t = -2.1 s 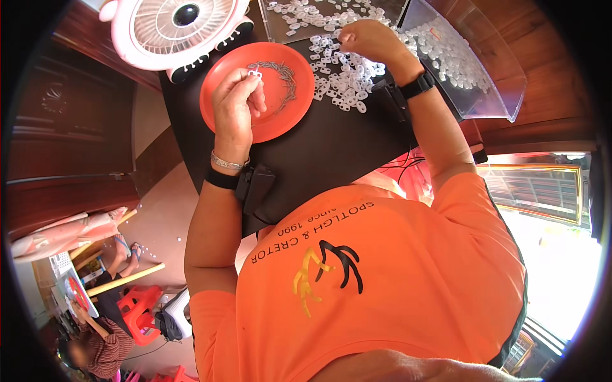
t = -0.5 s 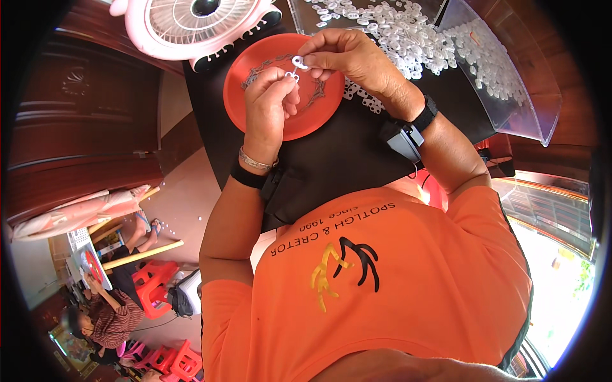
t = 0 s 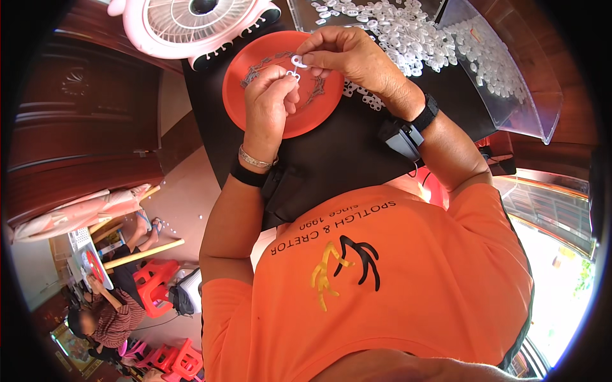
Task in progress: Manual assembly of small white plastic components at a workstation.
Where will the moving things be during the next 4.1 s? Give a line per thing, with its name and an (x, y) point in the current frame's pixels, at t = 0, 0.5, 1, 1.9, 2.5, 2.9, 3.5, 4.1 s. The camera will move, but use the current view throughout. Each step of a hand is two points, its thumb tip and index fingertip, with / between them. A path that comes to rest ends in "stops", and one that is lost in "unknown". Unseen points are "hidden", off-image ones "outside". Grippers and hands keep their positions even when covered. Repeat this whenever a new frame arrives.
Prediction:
white oval plastic shell: (299, 61) (299, 61) (299, 65) (292, 69) (294, 74) (295, 76) (292, 76) hidden
left hand: (292, 77)/(296, 86) (292, 78)/(296, 88) (292, 79)/(296, 89) (282, 71)/(298, 78) (280, 68)/(300, 72) (278, 72)/(300, 76) (272, 71)/(294, 75) (272, 67)/(291, 77)
right hand: (308, 59)/(300, 55) (308, 61)/(300, 56) (306, 65)/(300, 61) (299, 82)/(294, 66) (293, 88)/(285, 62) (294, 87)/(286, 68) (292, 84)/(286, 71) outside

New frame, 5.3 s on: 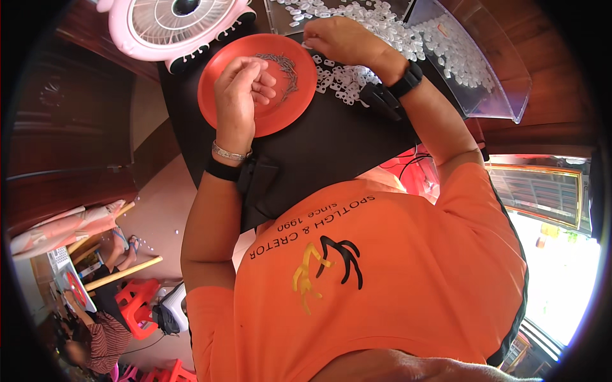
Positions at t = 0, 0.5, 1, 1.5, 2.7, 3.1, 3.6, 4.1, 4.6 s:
white plastic two-hole insert: (306, 45) (257, 61) (254, 63) (259, 64) (272, 71) (271, 73) (264, 69) (272, 73) (271, 72)
left hand: (252, 61)/(267, 69) (257, 63)/(268, 73) (250, 63)/(259, 75) (256, 65)/(264, 78) (270, 73)/(273, 89) (271, 75)/(271, 92) (264, 72)/(267, 86) (272, 76)/(275, 91) (267, 73)/(273, 87)
right hand: (310, 43)/(313, 40) (267, 62)/(266, 57) (293, 91)/(286, 85) (286, 88)/(277, 82) (271, 60)/(275, 70) (273, 67)/(282, 68) (271, 57)/(273, 66) (268, 64)/(278, 70) (274, 41)/(272, 55)

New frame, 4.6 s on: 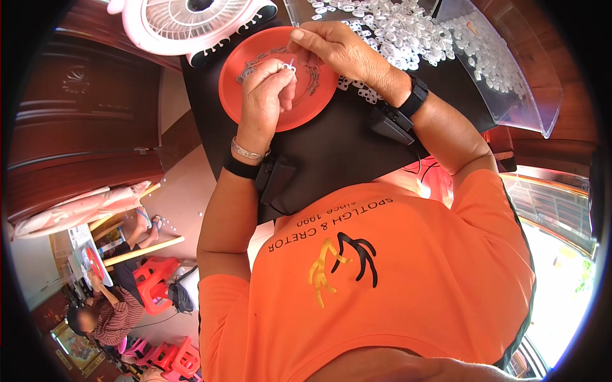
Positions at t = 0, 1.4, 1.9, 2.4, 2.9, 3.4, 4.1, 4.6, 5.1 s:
white oval plastic shell: hidden hidden hidden hidden (299, 54) (289, 64) (294, 51) (293, 54) (288, 62)
right hand: (292, 36)/(293, 50) (361, 30)/(357, 29) (327, 44)/(314, 37) (325, 36)/(318, 32) (305, 51)/(292, 48) (296, 68)/(286, 63) (298, 45)/(287, 43) (297, 50)/(287, 50) (293, 61)/(283, 58)

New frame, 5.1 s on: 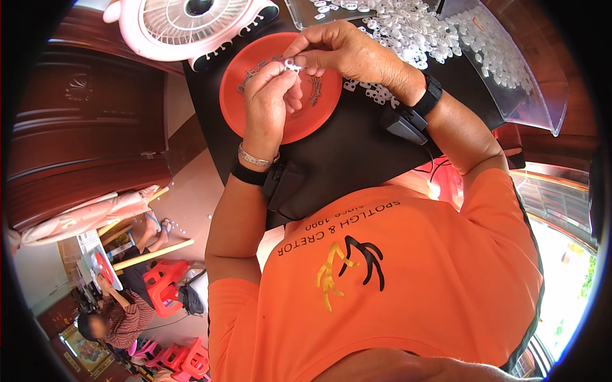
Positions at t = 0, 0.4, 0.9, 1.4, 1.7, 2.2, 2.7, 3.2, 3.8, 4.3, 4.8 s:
white plastic two-hole insert: hidden hidden hidden hidden hidden hidden hidden hidden (293, 62) (286, 66) (259, 64)
left hand: (288, 72)/(299, 82) (280, 69)/(294, 71) (281, 68)/(297, 70) (281, 70)/(299, 75) (281, 72)/(301, 76) (276, 67)/(296, 71) (277, 67)/(297, 73) (282, 64)/(299, 69) (288, 64)/(300, 73) (283, 66)/(292, 80) (255, 66)/(265, 78)
right hand: (298, 64)/(287, 60) (300, 74)/(286, 60) (297, 83)/(285, 62) (296, 83)/(291, 68) (294, 82)/(288, 66) outside (378, 19)/(373, 13) (355, 32)/(354, 31) (299, 61)/(300, 61) (333, 29)/(332, 23) (330, 41)/(324, 31)

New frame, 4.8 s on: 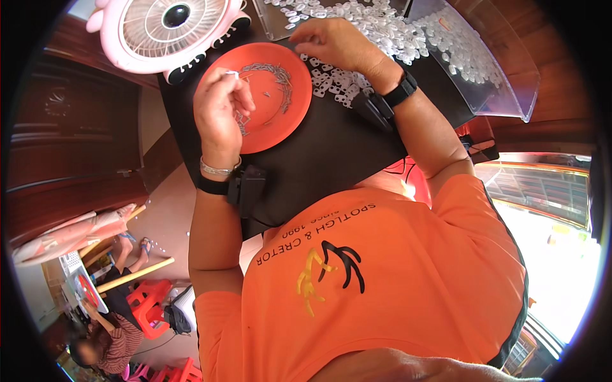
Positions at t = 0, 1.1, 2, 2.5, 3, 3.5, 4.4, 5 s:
white plastic two-hole insert: (232, 74) (237, 72) (249, 74) (265, 77) (273, 80) (275, 81) (272, 83) (269, 82)
left hand: (228, 76)/(238, 87) (236, 72)/(244, 83) (246, 74)/(256, 87) (264, 77)/(272, 91) (271, 80)/(279, 93) (275, 81)/(281, 95) (271, 83)/(276, 97) (269, 82)/(272, 97)
right hand: (300, 49)/(295, 40) (294, 92)/(290, 85) (280, 75)/(274, 69) (276, 64)/(278, 68) (270, 68)/(274, 77) (270, 70)/(278, 78) (276, 57)/(279, 62) (332, 30)/(333, 26)

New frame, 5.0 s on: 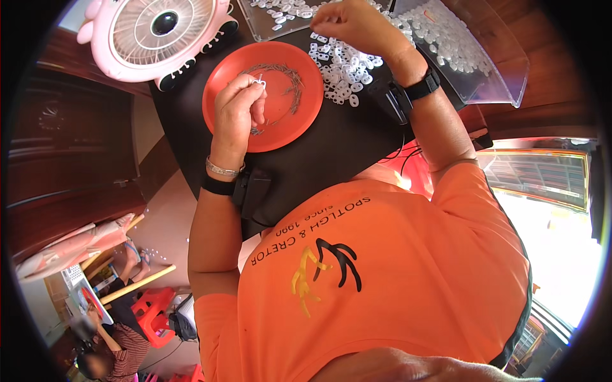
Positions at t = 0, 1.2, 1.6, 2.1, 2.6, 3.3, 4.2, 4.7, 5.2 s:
white oval plastic shell: hidden (313, 60) (269, 73) (264, 73) (267, 69) (269, 73) (265, 80) stops
left hand: (259, 84)/(263, 98) (261, 80)/(271, 91) (260, 83)/(272, 90) (255, 80)/(264, 91) (256, 84)/(264, 97) (254, 84)/(262, 96) (263, 86)/(269, 100) (256, 84)/(271, 86) (256, 82)/(273, 87)
right hand: (318, 28)/(319, 25) (319, 60)/(315, 53) (267, 75)/(258, 71) (271, 68)/(261, 62) (275, 65)/(264, 63) (274, 70)/(273, 70) (272, 78)/(263, 72) (271, 93)/(264, 77) (272, 95)/(262, 76)

